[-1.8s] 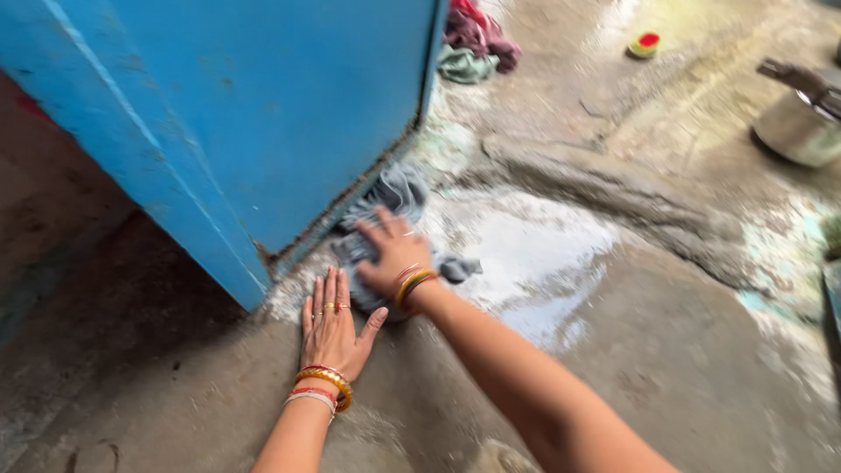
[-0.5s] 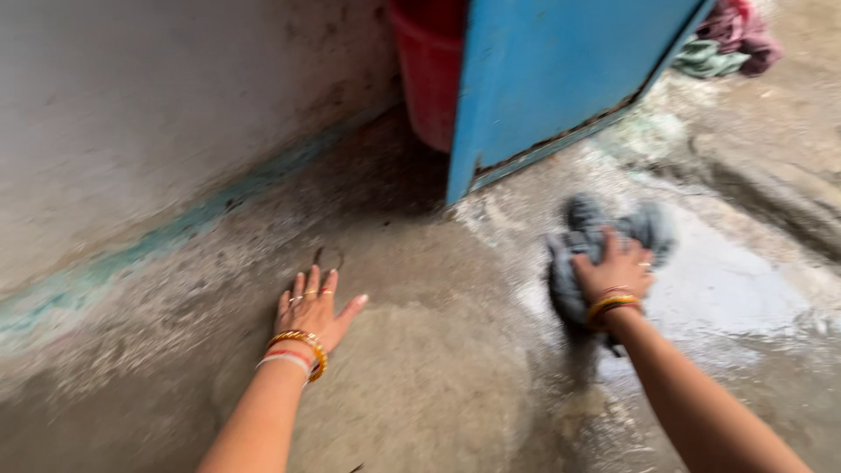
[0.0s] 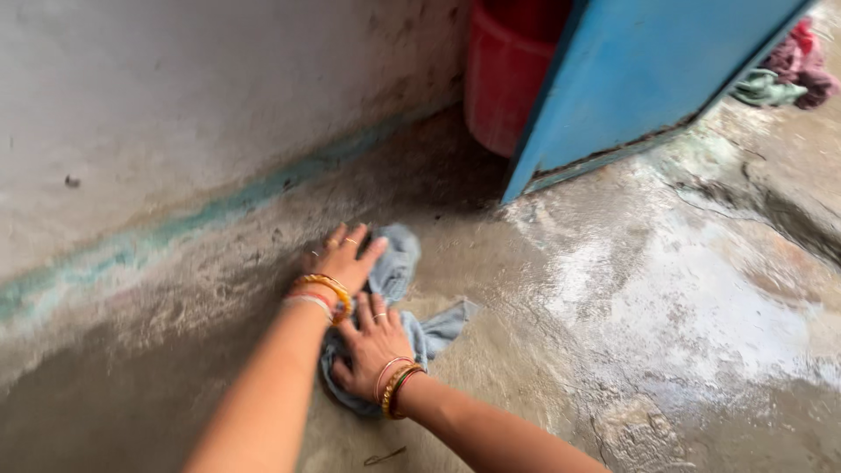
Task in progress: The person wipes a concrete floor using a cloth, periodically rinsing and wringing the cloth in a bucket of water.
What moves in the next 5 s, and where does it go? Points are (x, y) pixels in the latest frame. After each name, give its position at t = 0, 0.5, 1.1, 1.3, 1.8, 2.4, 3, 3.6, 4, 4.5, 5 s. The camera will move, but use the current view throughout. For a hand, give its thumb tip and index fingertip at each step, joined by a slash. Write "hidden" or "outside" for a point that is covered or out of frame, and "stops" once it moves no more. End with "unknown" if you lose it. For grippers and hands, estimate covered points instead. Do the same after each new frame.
grey-blue cloth: (394, 315) (404, 222) (38, 470) (90, 367) (478, 289) (119, 429) (510, 398) (408, 315) (655, 323) (430, 293) (660, 352)
left hand: (379, 252)/(354, 231) (274, 321)/(236, 274) (128, 285)/(119, 282) (187, 276)/(174, 269) (283, 327)/(259, 297) (262, 346)/(239, 312) (341, 370)/(313, 324) (427, 366)/(391, 311) (441, 419)/(410, 328) (439, 412)/(399, 362) (443, 440)/(408, 398)
right hand: (353, 360)/(352, 307) (362, 239)/(388, 203) outside (144, 397)/(124, 371) (446, 306)/(472, 274) outside/(133, 463) (449, 412)/(498, 405) (392, 365)/(397, 313) (600, 315)/(628, 291) (398, 348)/(394, 304) (635, 371)/(657, 340)

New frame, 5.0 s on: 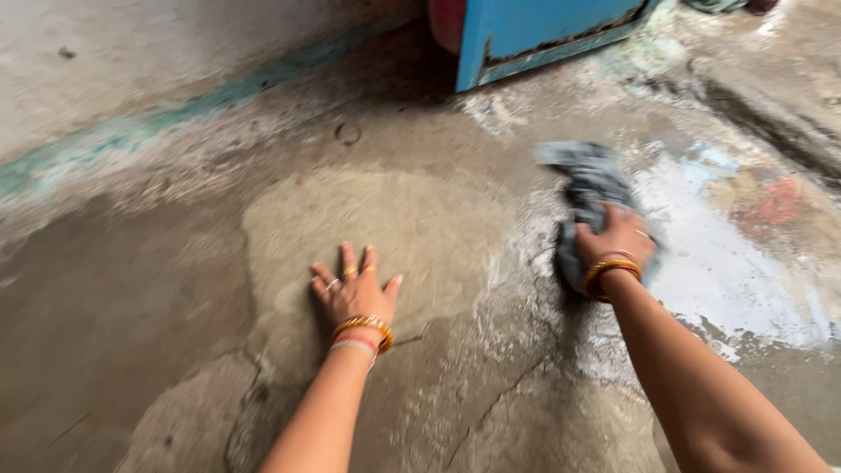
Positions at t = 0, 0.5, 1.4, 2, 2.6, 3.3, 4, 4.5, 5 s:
grey-blue cloth: (594, 210) (391, 285) (536, 309) (339, 291) (571, 248) (406, 268) (207, 251) outside (45, 336)
left hand: (398, 279)/(368, 249) (365, 288)/(311, 266) (395, 347)/(346, 312) (298, 314)/(257, 287) (384, 314)/(337, 273) (288, 295)/(255, 268) (110, 316)/(84, 296) outside outside
right hand: (572, 228)/(593, 203) (330, 335)/(332, 296) (498, 353)/(514, 314) (303, 331)/(291, 288) (528, 252)/(550, 221) (397, 290)/(396, 253) (152, 310)/(155, 271) outside (29, 384)/(33, 335)

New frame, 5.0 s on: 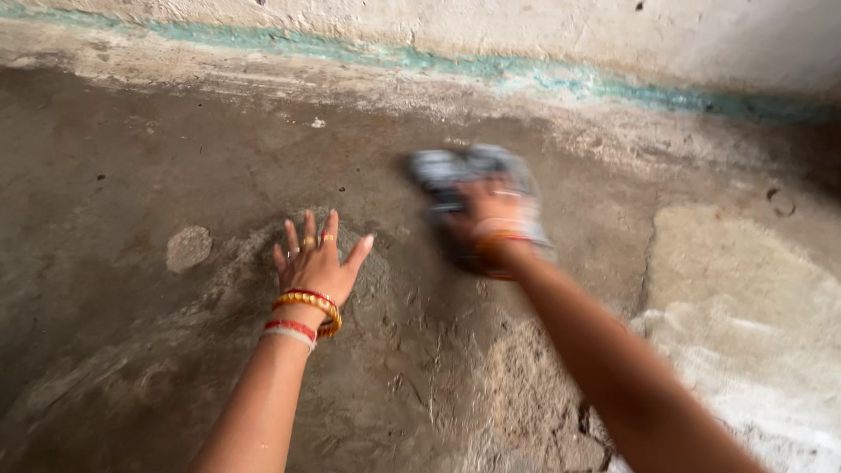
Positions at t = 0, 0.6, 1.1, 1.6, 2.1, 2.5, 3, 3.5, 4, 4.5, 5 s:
grey-blue cloth: (476, 197) (414, 175) (210, 388) (361, 166) (810, 343) (747, 403) (783, 333) outside outside outside outside
left hand: (369, 242)/(329, 212) (349, 224)/(317, 225) (236, 229)/(208, 235) (359, 209)/(327, 190) (672, 299)/(634, 255) (753, 362)/(704, 300) (768, 419)/(719, 339) (731, 437)/(710, 353) (736, 439)/(721, 360) outside outside
right hand: (449, 223)/(461, 189) (377, 213)/(386, 175) (211, 449)/(165, 410) (343, 200)/(348, 169) (768, 332)/(808, 317) (662, 394)/(700, 363) (750, 360)/(771, 325) outside outside outside outside

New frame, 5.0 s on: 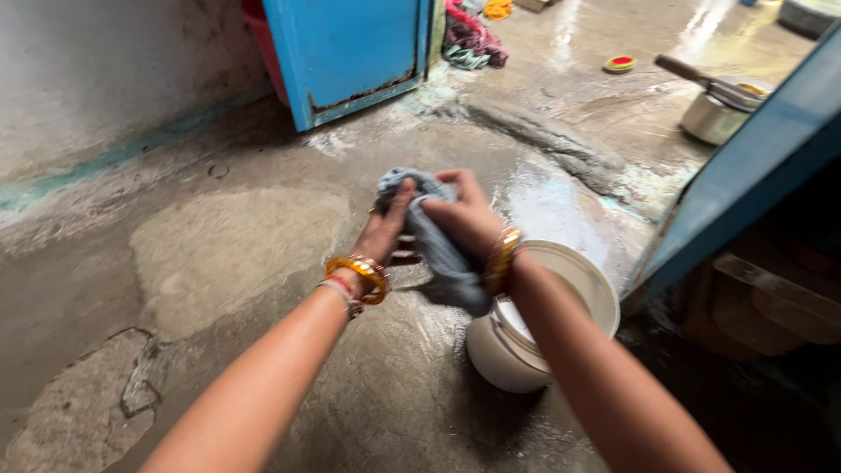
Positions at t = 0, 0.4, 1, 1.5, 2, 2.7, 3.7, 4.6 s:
grey-blue cloth: (431, 236) (536, 278) (502, 252) (379, 240) (420, 277) (415, 243) (407, 241) (409, 303)
left hand: (407, 189)/(414, 204) (536, 270)/(513, 233) (488, 276)/(481, 256) (361, 269)/(366, 244) (391, 279)/(390, 274) (400, 272)/(401, 258) (430, 262)/(438, 232) (390, 310)/(389, 298)
right hand: (429, 206)/(433, 188) (542, 260)/(537, 253) (487, 312)/(503, 301) (370, 299)/(390, 286) (408, 345)/(418, 325) (431, 214)/(429, 196) (412, 187)/(412, 178) (423, 305)/(421, 288)

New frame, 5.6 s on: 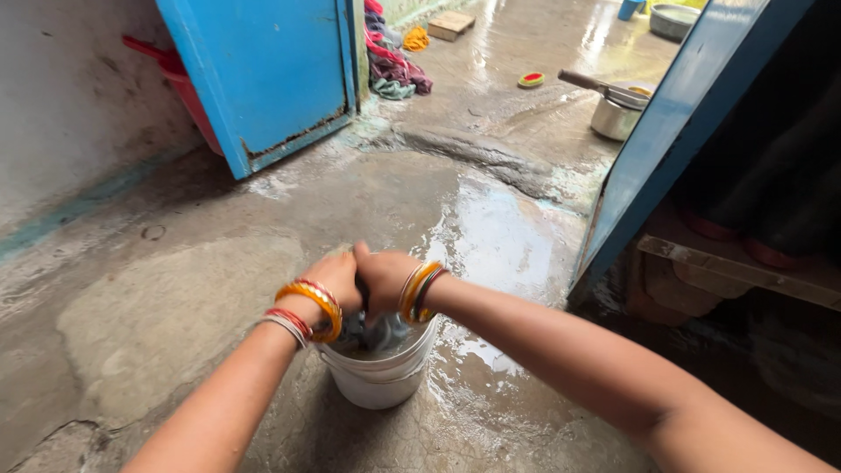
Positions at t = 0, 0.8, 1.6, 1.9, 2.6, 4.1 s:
grey-blue cloth: (371, 326) (380, 299) (365, 325) (371, 333) (368, 281) (370, 253)
left hand: (356, 302)/(351, 277) (390, 310)/(389, 256) (377, 305)/(382, 298) (391, 301)/(386, 289) (379, 279)/(355, 271) (375, 207)/(360, 199)
right hand: (370, 322)/(362, 262) (376, 251)/(377, 243) (362, 274)/(339, 267) (386, 286)/(375, 264) (387, 284)/(371, 237) (355, 267)/(349, 255)

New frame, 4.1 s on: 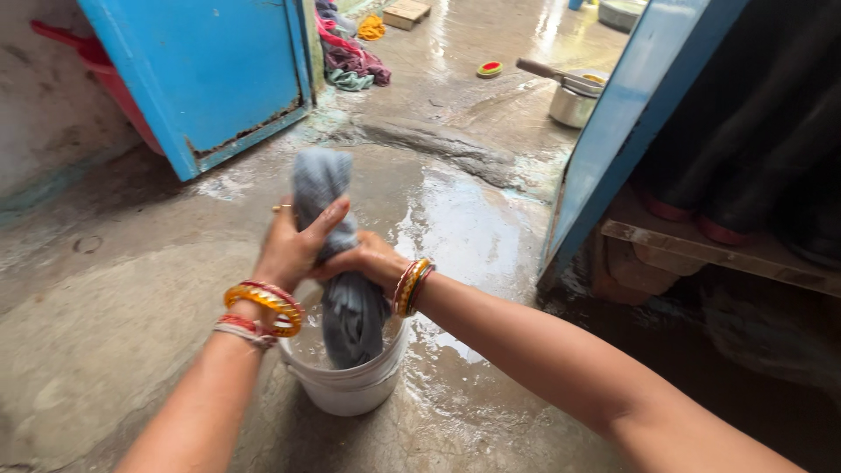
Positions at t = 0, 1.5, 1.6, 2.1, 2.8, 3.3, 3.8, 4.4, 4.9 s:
grey-blue cloth: (338, 256) (278, 255) (288, 212) (329, 201) (208, 271) (285, 325) (228, 346) outside hidden
white plastic bucket: (346, 355) (346, 355) (346, 355) (346, 355) (350, 326) (441, 241) (433, 243) (433, 243) hidden
left hand: (340, 208)/(323, 200) (294, 221)/(316, 235) (301, 225)/(315, 239) (279, 238)/(292, 253) (145, 323)/(172, 347) (197, 286)/(222, 305) (68, 298)/(148, 333) outside unknown
right hand: (322, 273)/(315, 260) (302, 284)/(304, 223) (295, 265)/(311, 209) (297, 234)/(314, 220) (379, 260)/(353, 244) (476, 196)/(477, 191) (239, 365)/(236, 301) outside unknown

